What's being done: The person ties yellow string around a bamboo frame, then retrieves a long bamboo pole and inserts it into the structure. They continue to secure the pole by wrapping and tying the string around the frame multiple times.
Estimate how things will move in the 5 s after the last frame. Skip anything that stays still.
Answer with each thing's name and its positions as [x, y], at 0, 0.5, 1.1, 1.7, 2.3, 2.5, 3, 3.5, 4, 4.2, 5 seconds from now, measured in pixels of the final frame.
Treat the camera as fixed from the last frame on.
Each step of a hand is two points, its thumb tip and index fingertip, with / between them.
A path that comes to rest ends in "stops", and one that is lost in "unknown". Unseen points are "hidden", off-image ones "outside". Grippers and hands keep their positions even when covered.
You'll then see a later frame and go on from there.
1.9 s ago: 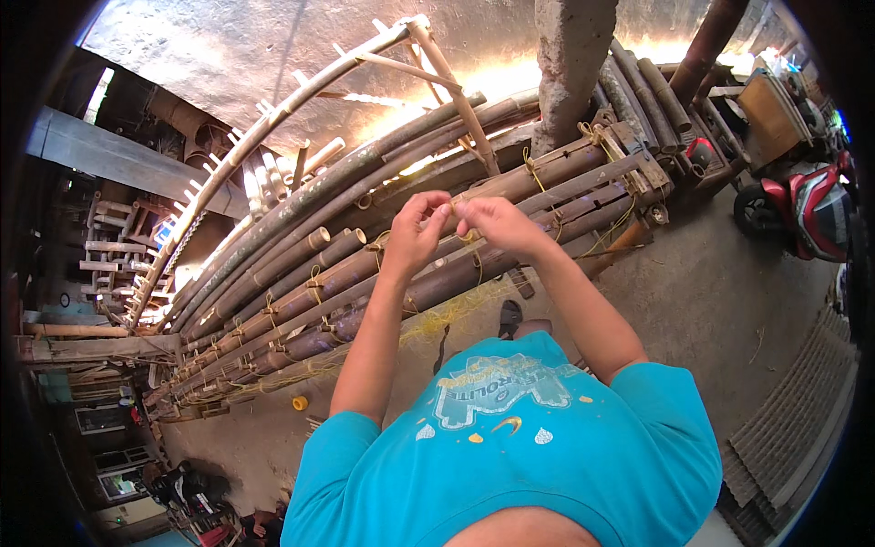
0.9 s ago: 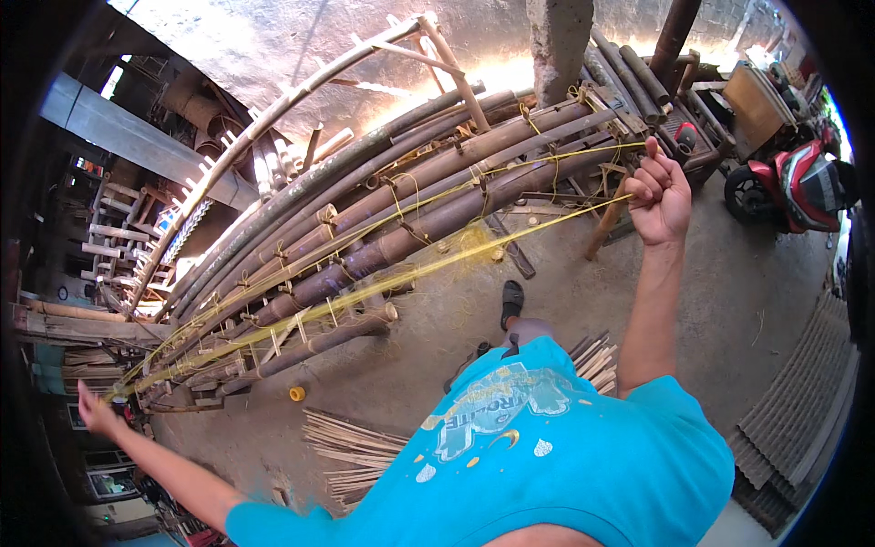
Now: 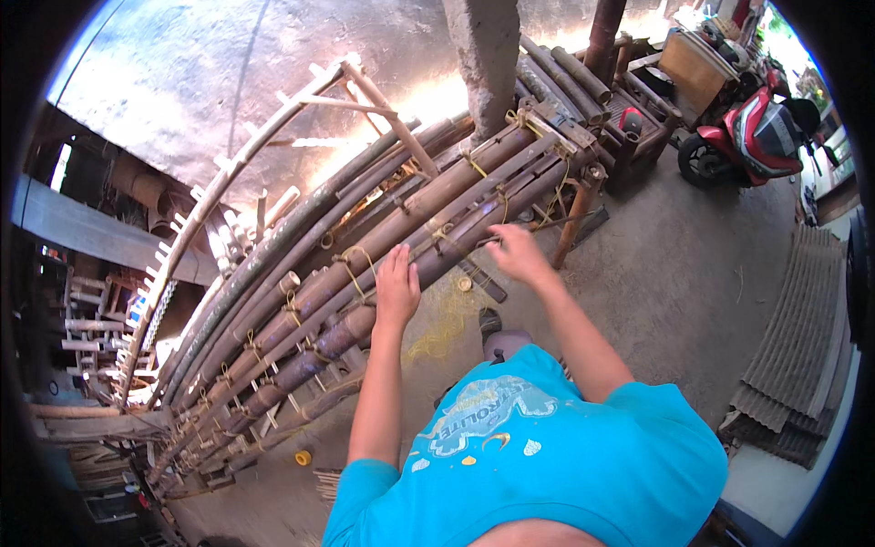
long thin bamboo slat: [372, 278] [363, 276] [350, 289] [352, 287] [366, 287] [361, 280] [365, 273] [358, 285] [363, 290] stops
yellow string: [440, 243] [422, 240] [411, 223] [409, 222] [427, 231] [425, 228] [420, 223] [427, 243] [408, 221] [417, 227] [426, 226]
left hand: [417, 272]/[408, 256] [410, 244]/[404, 238] [420, 240]/[412, 234] [413, 229]/[415, 230] [420, 232]/[421, 234] [417, 229]/[419, 230] [413, 231]/[412, 229] [411, 227]/[414, 228] [379, 183]/[380, 188] [385, 178]/[385, 182] [456, 152]/[454, 167]
right hand: [491, 246]/[495, 229] [431, 249]/[437, 248] [408, 214]/[411, 212] [418, 218]/[418, 217] [440, 240]/[445, 241] [432, 241]/[441, 243] [427, 234]/[434, 232] [434, 274]/[444, 278] [433, 283]/[444, 284] [437, 281]/[447, 284] [510, 206]/[517, 202]

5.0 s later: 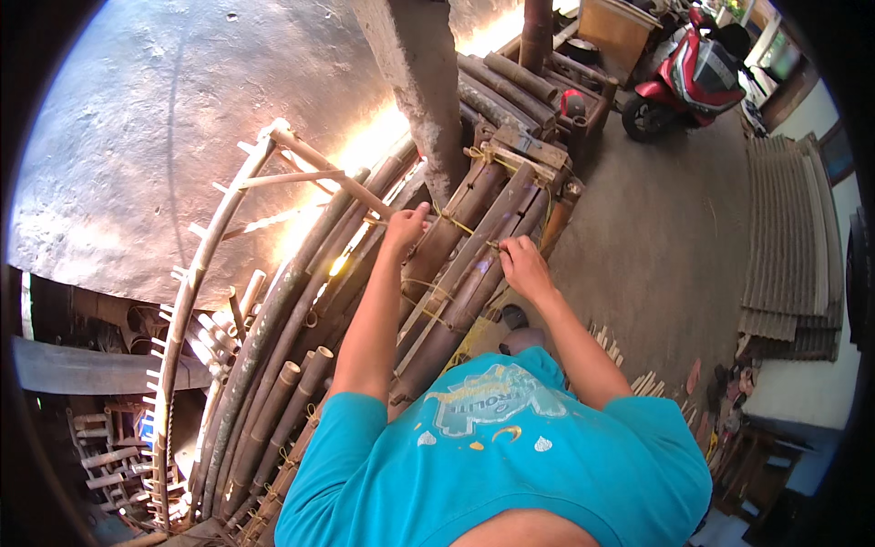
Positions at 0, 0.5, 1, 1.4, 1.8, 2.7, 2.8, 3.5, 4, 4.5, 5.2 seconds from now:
long thin bamboo slat: [407, 336] [407, 336] [407, 336] [407, 336] [407, 336] [407, 336] [407, 336] [407, 336] [407, 336] [396, 349] [388, 353]
yellow string: [465, 230] [476, 213] [486, 215] [501, 212] [615, 215] [549, 416] [572, 430] [450, 355] [551, 370] [494, 226] [469, 253]
left hand: [431, 205]/[432, 220] [436, 224]/[441, 231] [476, 236]/[468, 219] [465, 212]/[461, 209] [548, 222]/[559, 206] outside outside unknown
right hand: [507, 254]/[512, 247] [490, 232]/[490, 237] [483, 225]/[488, 232] [478, 202]/[481, 213] [629, 211]/[594, 222] [660, 126]/[645, 117] [649, 106]/[637, 97] [658, 133]/[647, 126] [639, 233]/[635, 235] [511, 233]/[512, 220] [478, 244]/[476, 242]

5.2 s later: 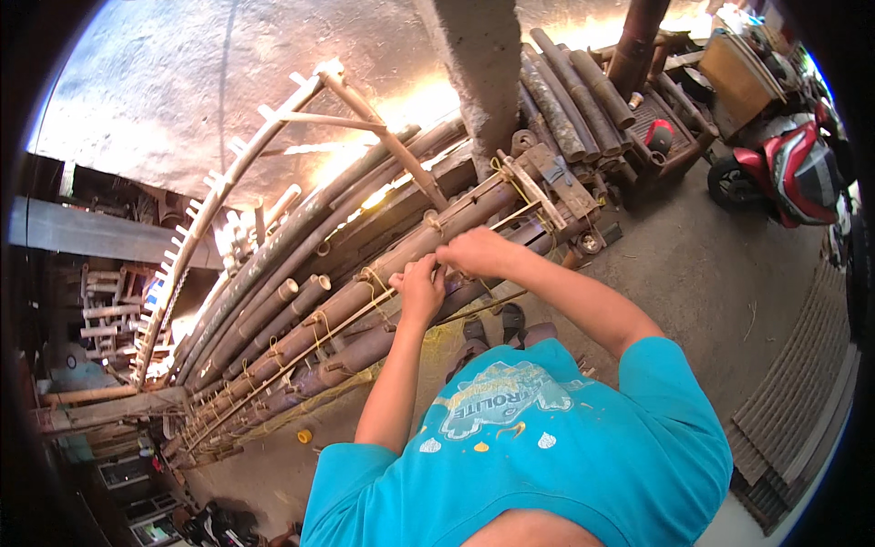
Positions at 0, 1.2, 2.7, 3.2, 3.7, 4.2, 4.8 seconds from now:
long thin bamboo slat: [342, 327] [343, 333] [346, 354] stops
yellow string: [443, 267] [449, 244] [447, 248] [451, 250] [456, 255] stops
yellow string: [517, 186] [517, 186] [517, 186] [517, 186] [527, 197] [536, 198] [533, 209]
left hand: [445, 269]/[439, 260] [456, 260]/[453, 255] [423, 181]/[427, 185] [427, 185]/[425, 184] [500, 162]/[494, 174] [492, 185]/[507, 183] [519, 202]/[521, 193]
right hand: [456, 261]/[455, 258] [461, 245]/[459, 243] [465, 317]/[477, 318] [464, 315]/[472, 323] [543, 245]/[572, 240] [546, 225]/[544, 231] [531, 198]/[534, 196]

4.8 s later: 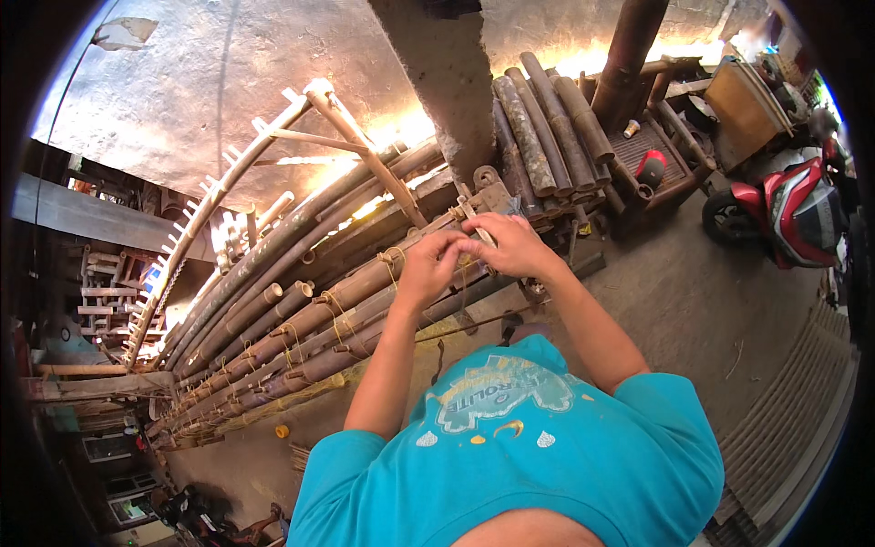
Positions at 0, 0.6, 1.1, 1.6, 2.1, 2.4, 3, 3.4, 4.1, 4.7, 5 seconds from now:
long thin bamboo slat: [308, 349] [308, 349] [308, 349] [308, 349] [308, 349] [308, 349] [308, 349] [308, 349] [308, 329] [301, 299] [302, 293]
yellow string: [465, 257] [512, 318] [476, 388] [395, 496] [412, 449] [469, 461] [569, 281] [517, 263] [475, 265] [478, 253] [468, 230]
left hand: [458, 245]/[462, 237] [513, 372]/[511, 330] [280, 335]/[273, 335] [129, 452]/[137, 447] [82, 423]/[92, 417] [109, 411]/[109, 407] [494, 322]/[481, 295] [463, 377]/[461, 371] [458, 268]/[453, 254] [473, 262]/[472, 250] [473, 261]/[472, 249]
right hand: [466, 244]/[476, 240] [558, 307]/[528, 287] [765, 430]/[774, 420] [792, 386]/[797, 380] [801, 367]/[805, 348] [778, 355]/[776, 335] [758, 366]/[751, 356] [655, 355]/[663, 344] [493, 283]/[495, 266] [483, 264]/[486, 257] [470, 223]/[478, 226]

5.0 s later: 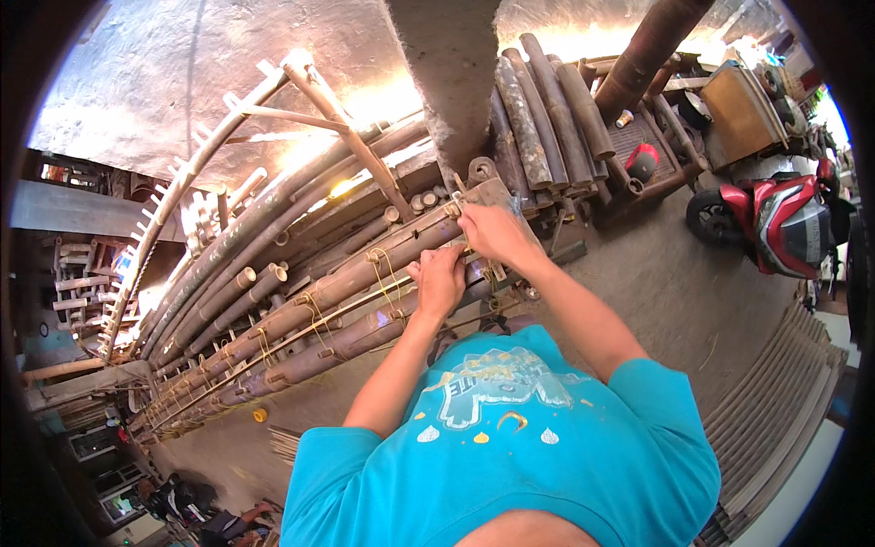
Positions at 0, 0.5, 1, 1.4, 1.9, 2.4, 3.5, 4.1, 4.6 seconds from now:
yellow string: [459, 226] [476, 233] [472, 247] [476, 254] [460, 238] [533, 296] [508, 287] stops
left hand: [465, 262]/[465, 248] [469, 249]/[470, 247] [466, 248]/[469, 246] [444, 195]/[450, 201] [416, 195]/[409, 189] [382, 233]/[392, 234] [209, 351]/[211, 345] [256, 312]/[266, 311] [271, 316]/[278, 315]
right hand: [466, 223]/[473, 225] [482, 245]/[483, 237] [486, 267]/[487, 272] [489, 315]/[496, 316] [535, 300]/[523, 299] [590, 322]/[579, 322] [461, 244]/[477, 248] [283, 382]/[290, 372] [293, 381]/[296, 380]

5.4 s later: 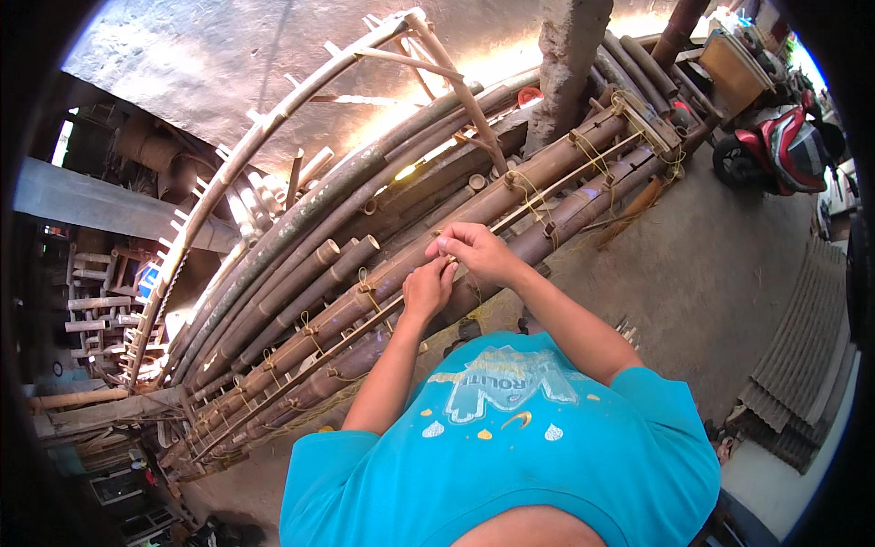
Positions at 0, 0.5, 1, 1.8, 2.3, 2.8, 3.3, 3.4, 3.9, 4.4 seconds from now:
long thin bamboo slat: [362, 328] [371, 326] [305, 380] stops
yellow string: [450, 257] [463, 272] [457, 265] stops
yellow string: [372, 298] [372, 298] [372, 298] [357, 317] [336, 408] [367, 445] [375, 438] [360, 451] [387, 379] [394, 378]
left hand: [455, 268]/[450, 262] [460, 267]/[454, 254] [352, 257]/[348, 261] [381, 314]/[389, 306] [341, 412]/[392, 395] [157, 382]/[156, 376] [148, 381]/[168, 369] [148, 407]/[167, 401] [233, 366]/[221, 333] [372, 296]/[377, 283]
right hand: [443, 245]/[441, 257] [477, 314]/[487, 317] [432, 353]/[422, 330] [373, 307]/[382, 305] [369, 307]/[349, 313] [619, 273]/[620, 256] [661, 210]/[669, 180] [645, 198]/[652, 176] [672, 340]/[664, 337] [661, 398]/[643, 401]

